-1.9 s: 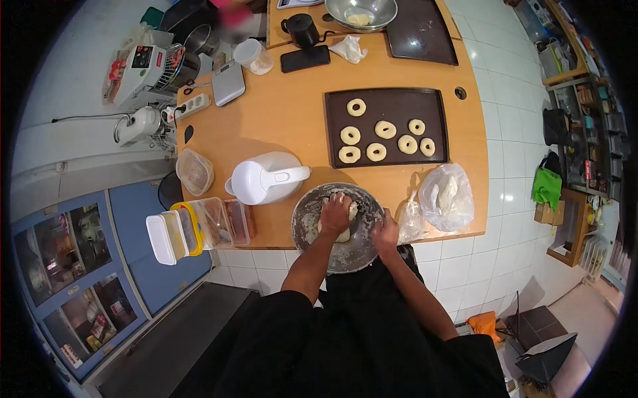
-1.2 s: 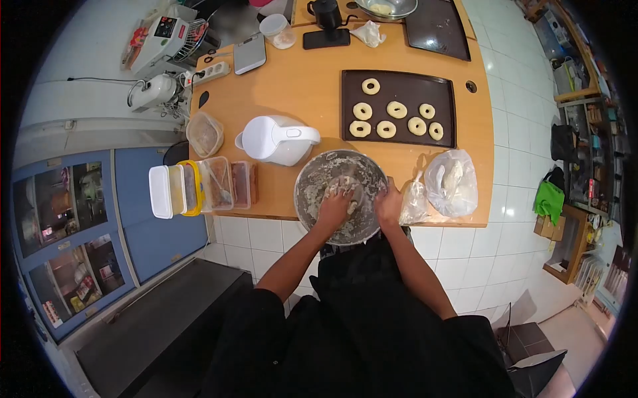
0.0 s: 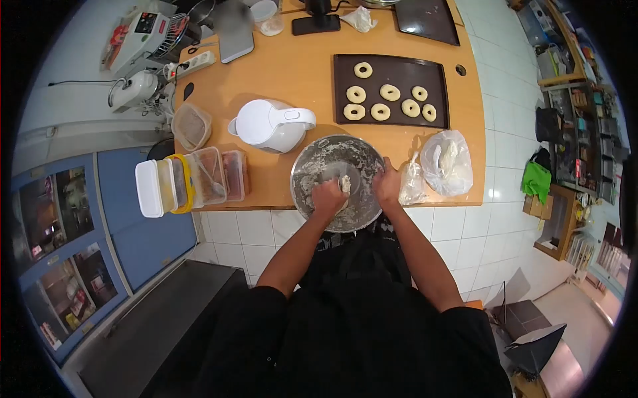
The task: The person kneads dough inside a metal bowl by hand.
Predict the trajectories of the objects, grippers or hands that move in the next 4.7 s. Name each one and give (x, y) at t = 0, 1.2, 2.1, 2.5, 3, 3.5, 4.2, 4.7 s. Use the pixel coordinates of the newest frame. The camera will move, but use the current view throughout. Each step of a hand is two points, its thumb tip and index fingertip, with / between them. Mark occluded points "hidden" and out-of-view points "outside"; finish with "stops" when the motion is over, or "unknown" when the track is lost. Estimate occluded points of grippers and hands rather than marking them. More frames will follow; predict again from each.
pale dough lump: (341, 189) (338, 190) (344, 190) (337, 195) (346, 183) (346, 182) (337, 203) (343, 191)
left hand: (345, 188)/(336, 183) (347, 183)/(345, 162) (345, 199)/(349, 182) (336, 200)/(335, 191) (353, 186)/(351, 171) (345, 160)/(340, 151) (339, 219)/(341, 204) (350, 191)/(342, 189)

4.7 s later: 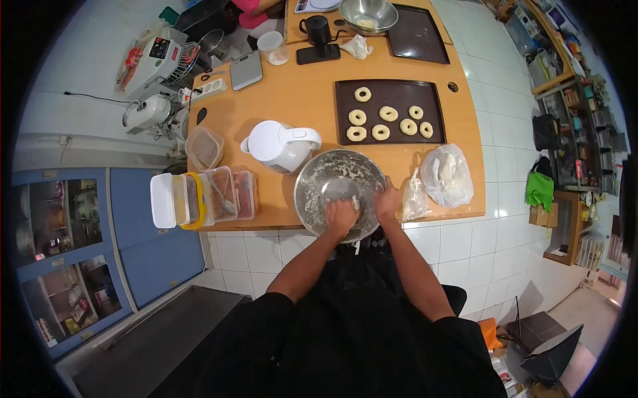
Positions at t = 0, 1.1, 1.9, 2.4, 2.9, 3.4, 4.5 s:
pale dough lump: (349, 208) (351, 198) (339, 220) (345, 214) (347, 205) (346, 199) (346, 205)
left hand: (355, 207)/(348, 207) (354, 177)/(345, 165) (339, 236)/(342, 221) (352, 212)/(349, 209) (355, 191)/(348, 179) (357, 174)/(351, 166) (336, 209)/(333, 193)
right hand: (380, 186)/(383, 181) (380, 187)/(384, 181) (378, 190)/(382, 184) (377, 189)/(381, 183) (377, 186)/(379, 183) (376, 186)/(379, 182) (375, 202)/(380, 190)

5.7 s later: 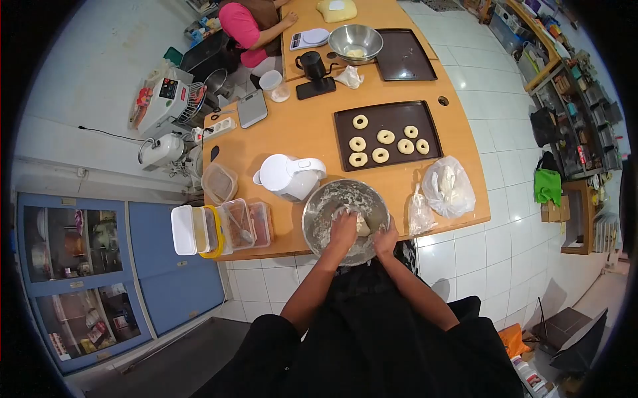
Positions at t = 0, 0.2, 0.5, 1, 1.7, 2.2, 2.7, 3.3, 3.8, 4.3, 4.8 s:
left hand: (352, 230)/(354, 216) (352, 230)/(356, 214) (358, 226)/(356, 211) (359, 223)/(356, 216) (364, 220)/(353, 208) (357, 206)/(349, 201) (355, 224)/(355, 207) (343, 221)/(346, 210) (347, 230)/(349, 216) (357, 225)/(352, 221) (361, 223)/(351, 216)

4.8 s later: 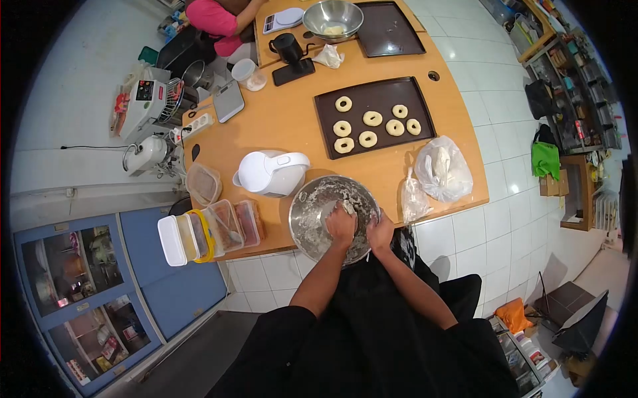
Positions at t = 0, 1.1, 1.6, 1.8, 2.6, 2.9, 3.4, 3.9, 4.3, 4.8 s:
left hand: (352, 213)/(341, 207) (351, 202)/(347, 190) (331, 227)/(324, 211) (331, 231)/(321, 217) (346, 208)/(341, 194) (346, 202)/(335, 195) (352, 200)/(342, 192) (348, 208)/(341, 197) (340, 204)/(339, 190) (350, 211)/(342, 205)
right hand: (374, 215)/(375, 208) (376, 217)/(379, 208) (377, 217)/(378, 211) (376, 218)/(376, 211) (370, 225)/(372, 216) (371, 226)/(373, 217) (370, 224)/(373, 221) (370, 224)/(373, 218) (372, 218)/(375, 209) (373, 221)/(375, 213)

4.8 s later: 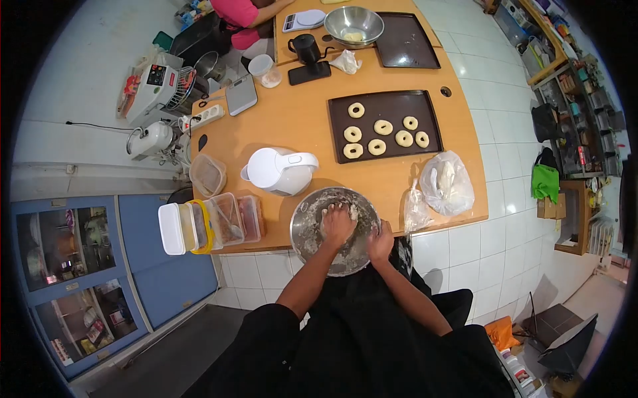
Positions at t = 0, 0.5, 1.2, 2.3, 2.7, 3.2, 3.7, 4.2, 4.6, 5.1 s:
left hand: (354, 216)/(347, 209) (351, 213)/(338, 201) (343, 200)/(337, 186) (340, 239)/(344, 229) (340, 220)/(338, 210) (353, 220)/(342, 212) (351, 212)/(336, 201) (347, 203)/(331, 191) (341, 212)/(340, 195) (335, 223)/(342, 209)

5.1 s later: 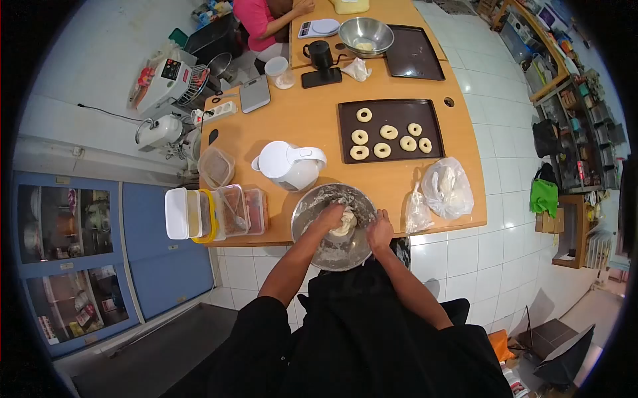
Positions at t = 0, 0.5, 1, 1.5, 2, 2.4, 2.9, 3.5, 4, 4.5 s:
left hand: (339, 221)/(346, 208) (337, 217)/(347, 205) (336, 245)/(338, 234) (343, 224)/(337, 217) (346, 214)/(335, 212) (347, 216)/(335, 204) (347, 210)/(335, 199) (328, 197)/(328, 196) (330, 225)/(325, 212) (334, 229)/(328, 216)

